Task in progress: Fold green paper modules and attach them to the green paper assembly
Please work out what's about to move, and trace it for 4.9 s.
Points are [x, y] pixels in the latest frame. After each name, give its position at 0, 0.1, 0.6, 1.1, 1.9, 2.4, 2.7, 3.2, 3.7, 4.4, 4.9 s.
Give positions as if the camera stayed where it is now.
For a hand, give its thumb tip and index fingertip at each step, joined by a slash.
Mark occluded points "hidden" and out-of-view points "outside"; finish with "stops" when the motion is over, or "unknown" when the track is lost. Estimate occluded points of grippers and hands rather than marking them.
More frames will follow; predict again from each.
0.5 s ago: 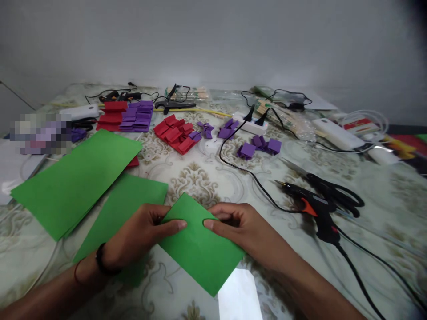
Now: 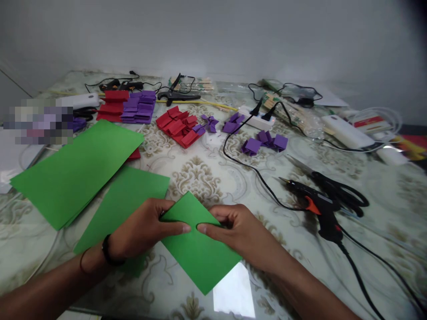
folded green paper assembly: [197, 243] [197, 242] [200, 256] [200, 256] [197, 251] [193, 219] [192, 241] [200, 238] [196, 202] [193, 214] [195, 214]
left hand: [192, 224]/[185, 229] [191, 213]/[180, 227] [189, 214]/[169, 233] [193, 237]/[185, 239] [191, 238]/[173, 243] [187, 219]/[180, 223] [181, 231]/[192, 223] [175, 232]/[195, 231] [159, 187]/[174, 177] [184, 211]/[188, 193] [181, 222]/[194, 198]
right hand: [190, 229]/[212, 236] [191, 227]/[214, 235] [189, 232]/[207, 242] [190, 243]/[200, 246] [191, 237]/[210, 247] [207, 218]/[210, 231] [215, 220]/[200, 216] [219, 191]/[210, 187] [220, 188]/[221, 176] [206, 205]/[213, 177] [207, 212]/[201, 184]

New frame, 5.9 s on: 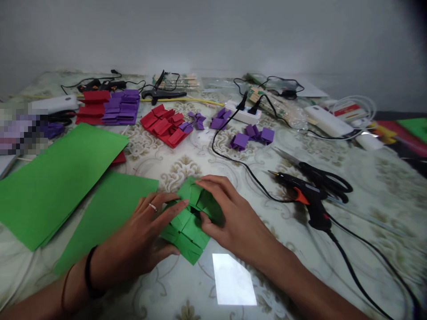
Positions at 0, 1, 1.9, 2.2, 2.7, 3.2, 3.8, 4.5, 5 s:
folded green paper assembly: [191, 220] [193, 216] [184, 209] [182, 214] [189, 220] [187, 223] [186, 223] [184, 211] [182, 209]
left hand: [174, 236]/[189, 204] [176, 229]/[181, 218] [165, 213]/[174, 203] [155, 209]/[181, 204] [174, 229]/[183, 204] [150, 211]/[184, 214] [160, 215]/[169, 217] [176, 243]/[175, 235] [174, 243]/[172, 249]
right hand: [205, 211]/[193, 185] [215, 191]/[205, 179] [179, 240]/[171, 220] [181, 237]/[176, 226] [181, 244]/[186, 245] [188, 249]/[198, 262] [194, 243]/[194, 253] [184, 243]/[189, 227] [184, 231]/[185, 223]

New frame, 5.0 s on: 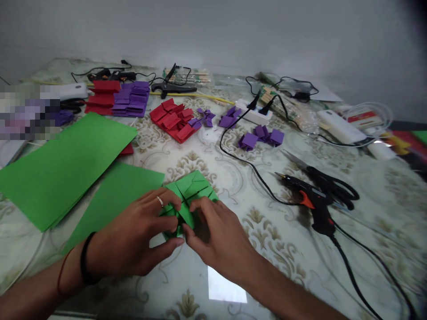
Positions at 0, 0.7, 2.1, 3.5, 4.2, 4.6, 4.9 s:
folded green paper assembly: [187, 203] [197, 200] stops
left hand: [179, 235]/[177, 239] [177, 233]/[192, 232] [168, 208]/[178, 209] [176, 216]/[184, 211] [176, 216]/[178, 211] [176, 212]/[181, 206] [170, 202]/[177, 192]
right hand: [188, 224]/[190, 217] [218, 217]/[211, 211] [204, 210]/[186, 195] [200, 209]/[189, 189] stops

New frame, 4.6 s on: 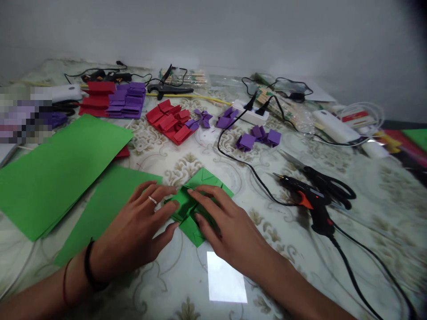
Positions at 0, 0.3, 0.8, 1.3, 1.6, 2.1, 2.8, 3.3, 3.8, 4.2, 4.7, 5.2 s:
folded green paper assembly: [197, 202] [197, 202] [197, 203] [199, 202] [197, 204] [174, 230] [173, 232] [176, 234] [176, 232] [172, 233] [162, 247] [190, 198]
small green paper sheet: [109, 212] [109, 212] [109, 212] [109, 212] [109, 212] [109, 212] [109, 212] [109, 212] [109, 212] [109, 212] [96, 235] [99, 219]
left hand: [174, 216]/[180, 211] [168, 206]/[174, 195] [169, 206]/[178, 203] [170, 210]/[182, 205] [174, 217]/[188, 204] [171, 215]/[184, 197] [167, 203]/[176, 195] [158, 193]/[167, 188] [173, 213]/[184, 212] [172, 214]/[184, 210] [96, 233]/[92, 188] [109, 240]/[101, 203]
right hand: [199, 212]/[187, 192] [198, 214]/[186, 195] [195, 216]/[181, 200] [193, 216]/[182, 207] [217, 191]/[208, 179] [191, 226]/[178, 216] [190, 225]/[188, 221] [205, 216]/[207, 234] [200, 222]/[192, 211] [192, 217]/[189, 205] [178, 262]/[168, 206] [191, 217]/[180, 189]

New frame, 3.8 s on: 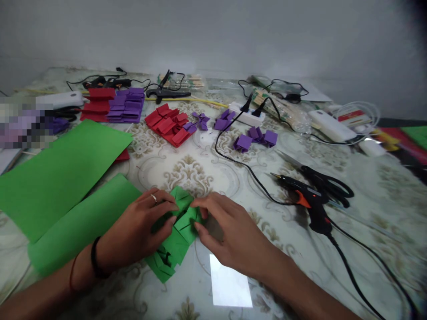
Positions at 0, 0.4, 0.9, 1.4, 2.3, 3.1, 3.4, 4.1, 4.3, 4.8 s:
folded green paper assembly: [173, 232] [171, 232] [163, 241] [189, 196] [218, 181] stops
small green paper sheet: [87, 226] [87, 226] [95, 240] [96, 225] [116, 308] [158, 189] [163, 210] [173, 243] [174, 255] [182, 233]
left hand: [172, 215]/[183, 213] [171, 215]/[183, 211] [97, 235]/[94, 191] [110, 242]/[102, 206] [133, 247]/[140, 215] [145, 190]/[150, 193] [146, 195]/[155, 195] [147, 206]/[156, 201] [156, 222]/[162, 211] [120, 182]/[163, 180]
right hand: [198, 223]/[190, 212] [191, 218]/[188, 206] [177, 263]/[167, 208] [191, 219]/[179, 191] outside [197, 198]/[192, 191] [192, 207]/[202, 213] [194, 219]/[186, 194] [190, 220]/[178, 206] [202, 208]/[195, 196]

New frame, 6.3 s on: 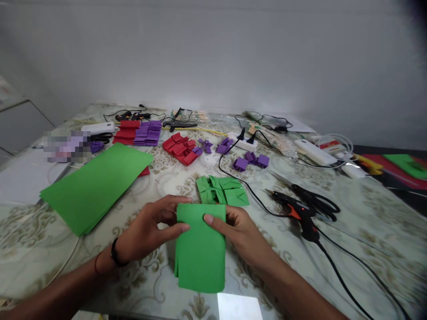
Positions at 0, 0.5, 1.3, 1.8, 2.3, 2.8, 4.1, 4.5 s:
small green paper sheet: [201, 247] [204, 245] [201, 248] [200, 255] [199, 257] [191, 270] [197, 224] [198, 232]
left hand: [189, 225]/[192, 202] [188, 222]/[192, 209] [185, 216]/[192, 209] [184, 216]/[190, 210] [183, 215]/[190, 209] [186, 223]/[194, 219] [183, 221]/[195, 194] [184, 222]/[194, 197]
right hand: [203, 215]/[198, 220] [203, 215]/[200, 219] [203, 209]/[206, 222] [206, 205]/[218, 224] [210, 202]/[212, 217] [197, 222]/[198, 228] [210, 204]/[210, 213] [210, 205]/[213, 218]

